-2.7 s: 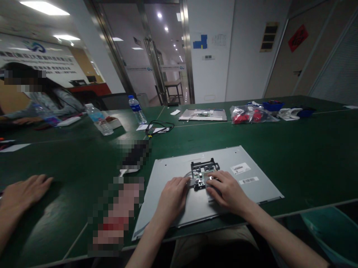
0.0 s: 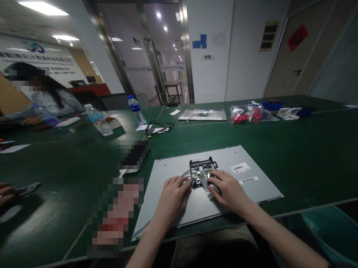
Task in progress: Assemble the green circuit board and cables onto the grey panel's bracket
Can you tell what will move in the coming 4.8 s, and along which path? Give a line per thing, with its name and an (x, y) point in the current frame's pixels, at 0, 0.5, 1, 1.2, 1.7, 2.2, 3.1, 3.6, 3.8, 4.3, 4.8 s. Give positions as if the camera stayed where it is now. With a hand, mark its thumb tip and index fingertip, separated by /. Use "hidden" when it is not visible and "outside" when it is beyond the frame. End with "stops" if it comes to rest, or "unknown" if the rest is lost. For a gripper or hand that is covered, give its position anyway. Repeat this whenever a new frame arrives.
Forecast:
left hand: (188, 189)/(194, 182) (189, 190)/(194, 185) (188, 189)/(193, 185) (187, 187)/(189, 188) (186, 188)/(187, 188) (185, 186)/(187, 187) (187, 188)/(192, 185) (187, 190)/(193, 186) (187, 189)/(193, 186) (187, 188)/(192, 184) (187, 189)/(194, 183)

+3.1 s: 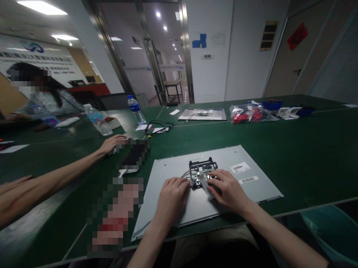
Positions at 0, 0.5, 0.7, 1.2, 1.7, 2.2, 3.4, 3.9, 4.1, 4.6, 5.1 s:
left hand: (187, 188)/(192, 185) (187, 190)/(192, 186) (187, 189)/(193, 186) (186, 188)/(192, 184) (187, 189)/(194, 183) (187, 189)/(194, 181) stops

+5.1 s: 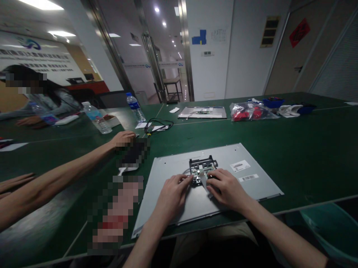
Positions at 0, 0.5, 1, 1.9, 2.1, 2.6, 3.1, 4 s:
grey wire harness: (185, 173) (185, 172) (185, 174) (184, 174) (184, 174) (184, 174) (175, 187) (175, 187)
left hand: (186, 186)/(194, 177) (185, 186)/(193, 177) (179, 186)/(185, 184) (182, 187)/(188, 185) (182, 187)/(188, 184) (180, 187)/(189, 182) (212, 206)/(218, 196) (212, 205)/(216, 199)
right hand: (210, 187)/(207, 186) (210, 188)/(207, 186) (210, 187)/(207, 186) (210, 187)/(206, 186) (210, 187)/(206, 186) (210, 187)/(207, 186) (215, 180)/(209, 176) (215, 179)/(209, 174)

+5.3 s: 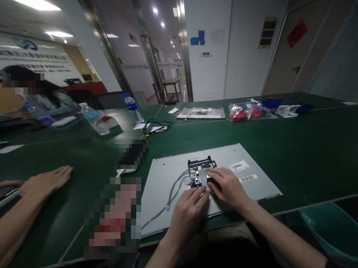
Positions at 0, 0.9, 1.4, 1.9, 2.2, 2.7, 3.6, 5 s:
left hand: (203, 199)/(210, 193) (207, 201)/(211, 197) (210, 203)/(211, 200) (209, 202)/(211, 201) (209, 203)/(211, 200) (209, 203)/(210, 201) (208, 202)/(209, 198) (209, 203)/(211, 198)
right hand: (211, 183)/(207, 176) (208, 188)/(201, 184) (208, 190)/(201, 186) (208, 191)/(200, 185) (208, 190)/(200, 185) (208, 190)/(200, 185) (208, 191)/(200, 184) (208, 189)/(200, 182)

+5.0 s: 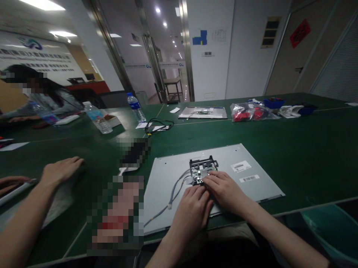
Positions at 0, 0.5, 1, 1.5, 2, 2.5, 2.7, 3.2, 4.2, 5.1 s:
right hand: (210, 188)/(202, 181) (209, 188)/(202, 181) (208, 188)/(203, 177) (206, 187)/(203, 173) stops

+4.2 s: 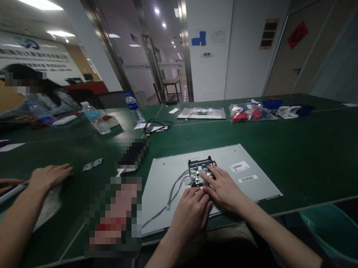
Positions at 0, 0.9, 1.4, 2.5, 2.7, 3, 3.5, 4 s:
left hand: (210, 203)/(210, 203) (210, 203)/(210, 203) (210, 203)/(210, 203) (211, 202)/(210, 204) (210, 202)/(211, 201) (209, 202)/(213, 197) (188, 187)/(188, 183) (187, 189)/(187, 184)
right hand: (205, 188)/(202, 174) (205, 187)/(202, 174) (205, 187)/(202, 174) (205, 186)/(201, 172) (208, 181)/(203, 172) (215, 179)/(211, 180) (217, 181)/(213, 185) (216, 182)/(213, 186)

